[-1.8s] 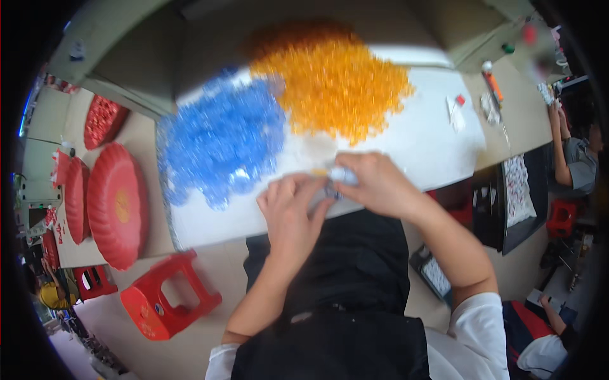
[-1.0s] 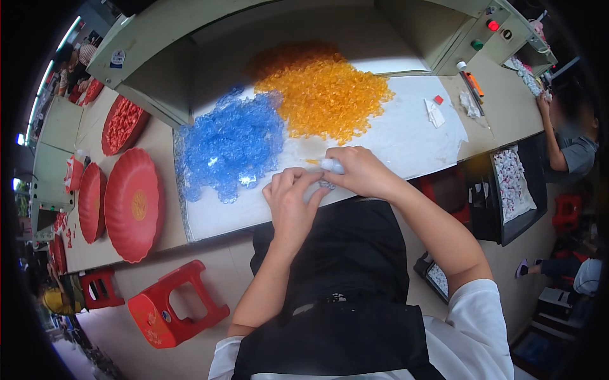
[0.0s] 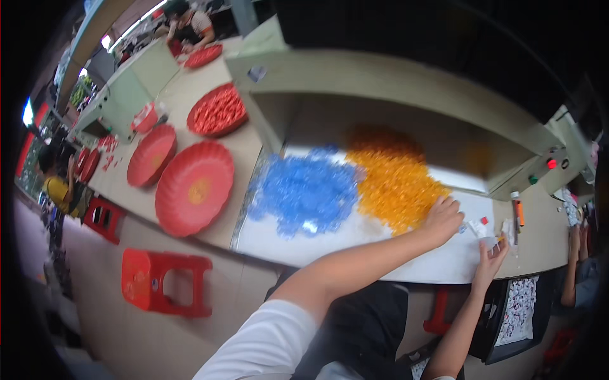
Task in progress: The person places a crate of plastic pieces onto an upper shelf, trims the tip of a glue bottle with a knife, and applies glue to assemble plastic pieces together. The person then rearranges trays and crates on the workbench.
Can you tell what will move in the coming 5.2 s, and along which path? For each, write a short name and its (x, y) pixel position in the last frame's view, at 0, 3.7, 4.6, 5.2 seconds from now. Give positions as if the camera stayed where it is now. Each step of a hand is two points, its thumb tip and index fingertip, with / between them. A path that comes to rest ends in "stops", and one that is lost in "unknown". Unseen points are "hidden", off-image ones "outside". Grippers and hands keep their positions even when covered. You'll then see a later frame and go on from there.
round red tray of red pieces: (219, 110) (129, 157) (158, 163) (149, 161)
left hand: (457, 230)/(457, 221) (110, 191)/(108, 187) (128, 186)/(127, 186) outside
right hand: (489, 243)/(502, 235) (258, 376)/(293, 285) (456, 193)/(449, 181) unknown

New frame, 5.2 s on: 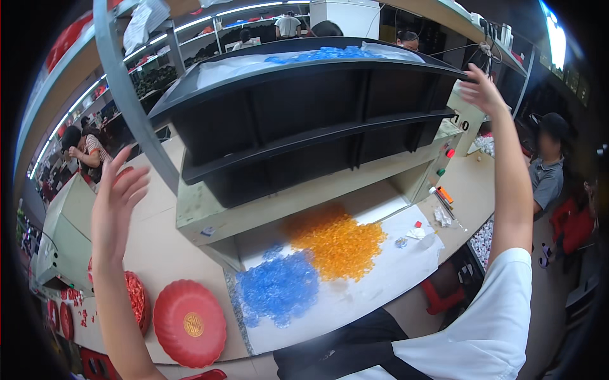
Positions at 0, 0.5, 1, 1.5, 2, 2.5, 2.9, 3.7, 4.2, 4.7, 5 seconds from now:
stacked black crates of blue pieces: (309, 119) (302, 111) (293, 127) (136, 313) (116, 333) (118, 278) (131, 266) (121, 267) (138, 240) stops
left hand: (106, 163)/(129, 150) (163, 72)/(183, 80) (111, 117)/(133, 119) unknown
right hand: (471, 64)/(462, 75) (431, 54)/(414, 54) (465, 71)/(449, 60) (235, 78)/(212, 73) (126, 239)/(121, 250) (161, 200)/(151, 211) (176, 199)/(168, 206) (142, 204)/(152, 192) (164, 168)/(176, 168) (124, 256)/(124, 245) (128, 246)/(129, 237)

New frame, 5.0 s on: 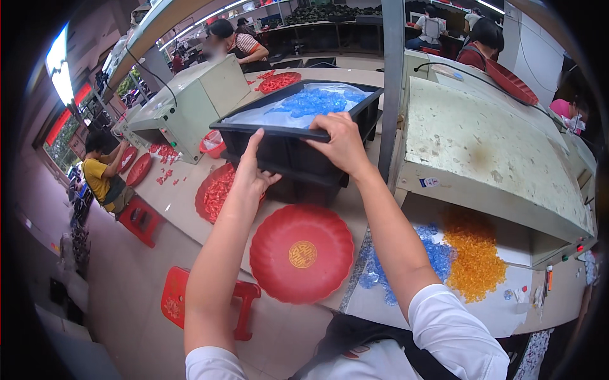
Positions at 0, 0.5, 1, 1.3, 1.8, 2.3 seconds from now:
stacked black crates of blue pieces: (300, 138) (298, 145) (290, 137) (299, 139) (308, 130) (322, 134)
left hand: (261, 130)/(261, 144) (259, 142)/(249, 160) (238, 138)/(249, 154) (269, 136)/(270, 150) (283, 120)/(270, 139) (318, 127)/(291, 152)
right hand: (308, 139)/(317, 131) (355, 136)/(364, 133) (342, 125)/(347, 111) (359, 126)/(361, 119) (359, 146)/(368, 143) (360, 174)/(371, 161)

